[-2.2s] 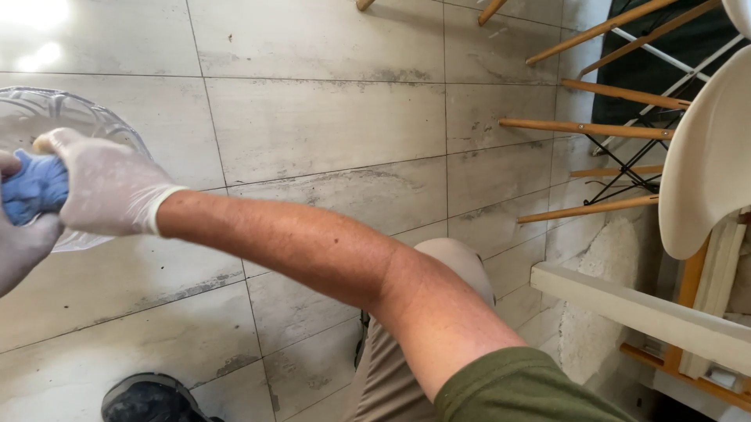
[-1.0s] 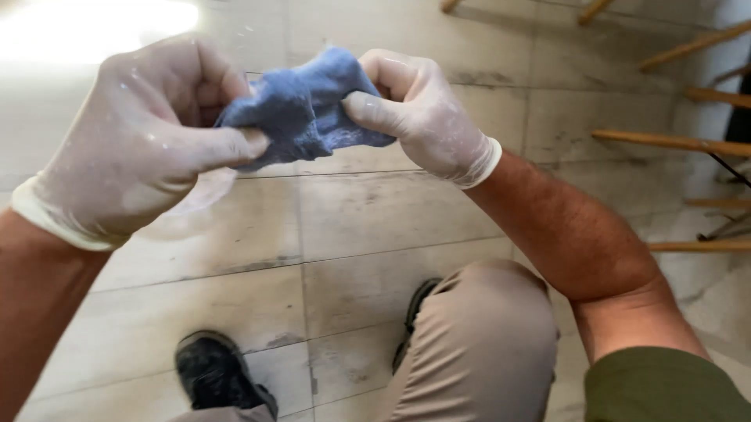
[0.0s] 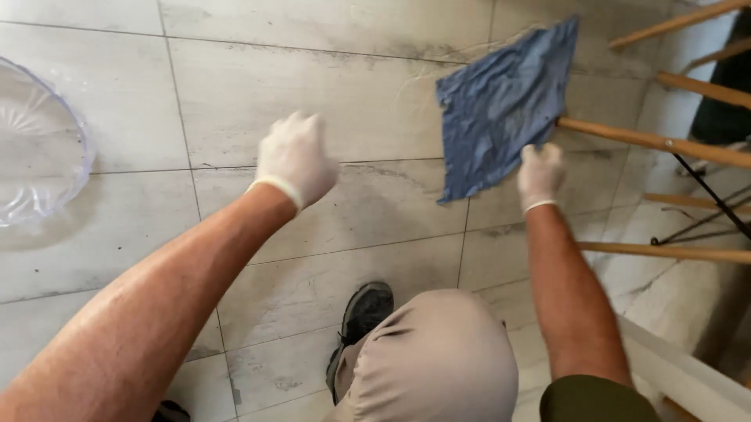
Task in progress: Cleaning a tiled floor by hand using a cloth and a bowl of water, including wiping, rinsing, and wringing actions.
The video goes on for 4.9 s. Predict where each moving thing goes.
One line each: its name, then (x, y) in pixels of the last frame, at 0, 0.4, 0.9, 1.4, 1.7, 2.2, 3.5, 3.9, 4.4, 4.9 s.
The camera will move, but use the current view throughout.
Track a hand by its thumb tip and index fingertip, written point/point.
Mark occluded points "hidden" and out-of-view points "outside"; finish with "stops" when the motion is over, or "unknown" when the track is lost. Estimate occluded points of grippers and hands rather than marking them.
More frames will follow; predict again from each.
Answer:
blue cloth: (502, 111) (500, 106) (483, 97) (470, 89) (393, 91) (143, 131) outside outside outside outside
left hand: (324, 166)/(321, 131) (242, 216)/(230, 162) (236, 234)/(228, 159) (247, 222)/(227, 166) (263, 162)/(237, 147) (84, 22)/(179, 47) outside outside outside outside
right hand: (531, 145)/(550, 142) (516, 106)/(549, 99) (444, 107)/(488, 88) (414, 104)/(449, 81) (371, 113)/(361, 95) (195, 109)/(140, 93) outside outside outside outside

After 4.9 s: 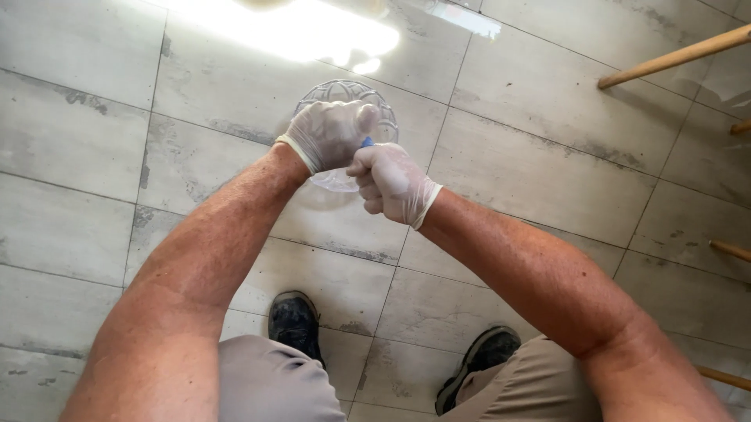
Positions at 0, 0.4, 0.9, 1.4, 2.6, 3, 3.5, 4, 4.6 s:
blue cloth: (366, 143) (365, 142) (362, 145) (396, 158) (632, 206) (632, 194) (710, 200) (697, 220) outside
left hand: (370, 136)/(360, 124) (371, 120)/(358, 123) (359, 130)/(355, 122) (411, 157)/(400, 161) (621, 190)/(633, 182) (643, 189)/(624, 188) outside (697, 137)/(673, 173) (707, 229)/(724, 214)
right hand: (353, 170)/(371, 162) (352, 171)/(371, 160) (349, 174)/(359, 166) (411, 163)/(417, 104) (671, 198)/(680, 184) (666, 189)/(666, 183) (627, 213)/(687, 181) (746, 256)/outside outside

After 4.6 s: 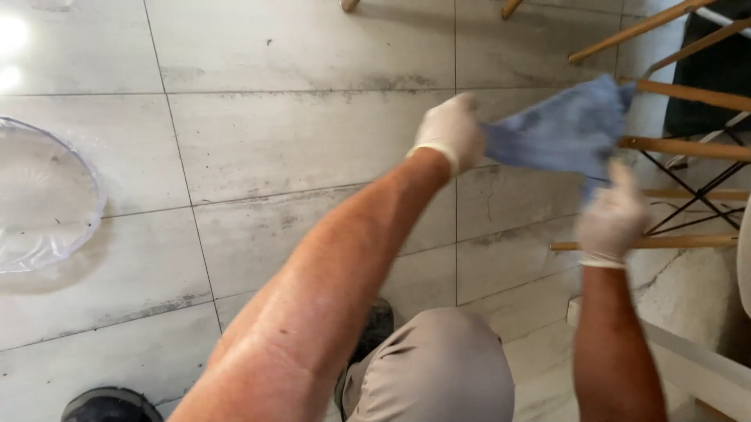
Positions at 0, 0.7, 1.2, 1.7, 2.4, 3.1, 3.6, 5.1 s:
blue cloth: (566, 131) (476, 124) (462, 136) (457, 136) (404, 134) (376, 139) (357, 149) (309, 79)
left hand: (459, 133)/(477, 107) (238, 224)/(224, 192) (237, 208)/(224, 192) (282, 221)/(269, 194) (337, 173)/(338, 163) (315, 158)/(310, 154) (241, 163)/(244, 160) (227, 185)/(223, 177)
right hand: (616, 189)/(615, 160) (487, 157)/(498, 155) (451, 185)/(457, 180) (402, 161)/(412, 144) (364, 163)/(359, 159) (361, 154)/(360, 152) (393, 152)/(398, 153) (327, 146)/(346, 107)

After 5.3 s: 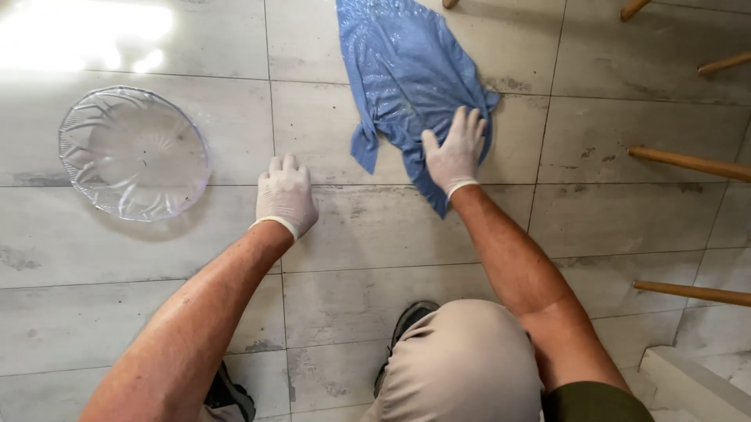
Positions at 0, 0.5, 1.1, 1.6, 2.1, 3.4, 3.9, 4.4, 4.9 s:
blue cloth: (413, 84) (428, 60) (354, 112) (203, 142) (155, 144) hidden (108, 160) (97, 162) (118, 152)
left hand: (305, 195)/(299, 184) (288, 206)/(278, 203) (254, 97)/(248, 102) (121, 63)/(215, 115) (130, 121)/(140, 118) unknown
right hand: (426, 133)/(463, 108) (400, 61)/(449, 24) (357, 110)/(337, 107) (183, 115)/(139, 125) (96, 170)/(32, 156) (113, 192)/(117, 190) (77, 206)/(86, 191) (52, 219)/(85, 194) (102, 179)/(99, 162)

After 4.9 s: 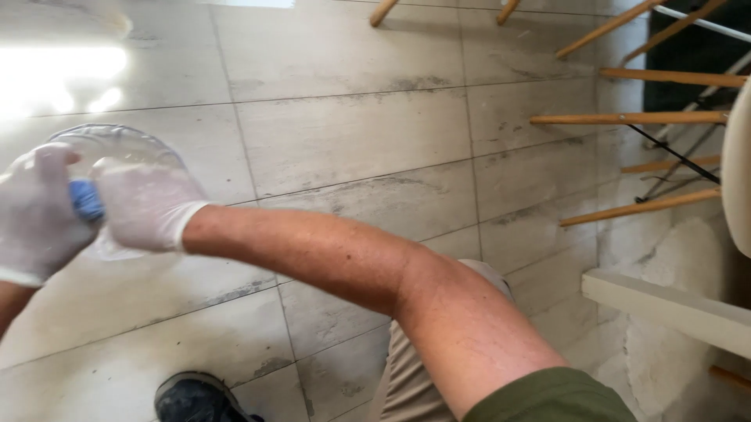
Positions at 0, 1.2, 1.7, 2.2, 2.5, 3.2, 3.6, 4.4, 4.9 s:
blue cloth: (84, 199) (165, 73) (189, 89) (306, 74) (356, 104) (572, 155) (510, 149) (503, 171) (496, 152)
left hand: (106, 198)/(76, 157) (45, 38)/(87, 76) (174, 91)/(172, 28) (201, 108)/(200, 93) (263, 133)/(250, 126) (477, 140)/(494, 143) (445, 196)/(453, 177) (331, 222)/(317, 163) (329, 223)/(316, 163)
right hand: (107, 212)/(95, 199) (225, 70)/(230, 81) (193, 81)/outside (336, 57)/(341, 44) (470, 109)/(501, 109) (641, 170)/(650, 163) (536, 244)/(545, 224) (522, 181)/(525, 194) (488, 145)/(521, 131)

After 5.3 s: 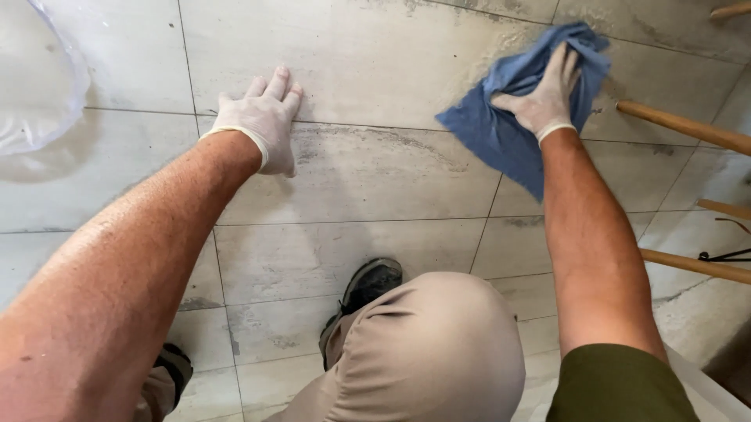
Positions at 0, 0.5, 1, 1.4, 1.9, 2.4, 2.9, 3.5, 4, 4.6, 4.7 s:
blue cloth: (524, 108) (527, 65) (537, 61) (523, 61) (476, 52) (398, 35) (359, 26) (321, 35) outside outside outside
left hand: (287, 169)/(299, 86) (276, 159)/(298, 86) (278, 153)/(298, 86) (294, 147)/(298, 87) (392, 179)/(403, 160) (352, 162)/(357, 142) (266, 157)/(272, 133) (156, 65)/(125, 53) outside outside outside
right hand: (494, 100)/(569, 42) (496, 43)/outside (461, 32)/(461, 25) (440, 17)/outside (394, 18)/(392, 8) outside (378, 25)/outside (342, 64)/(331, 56) (158, 49)/(107, 46) outside outside

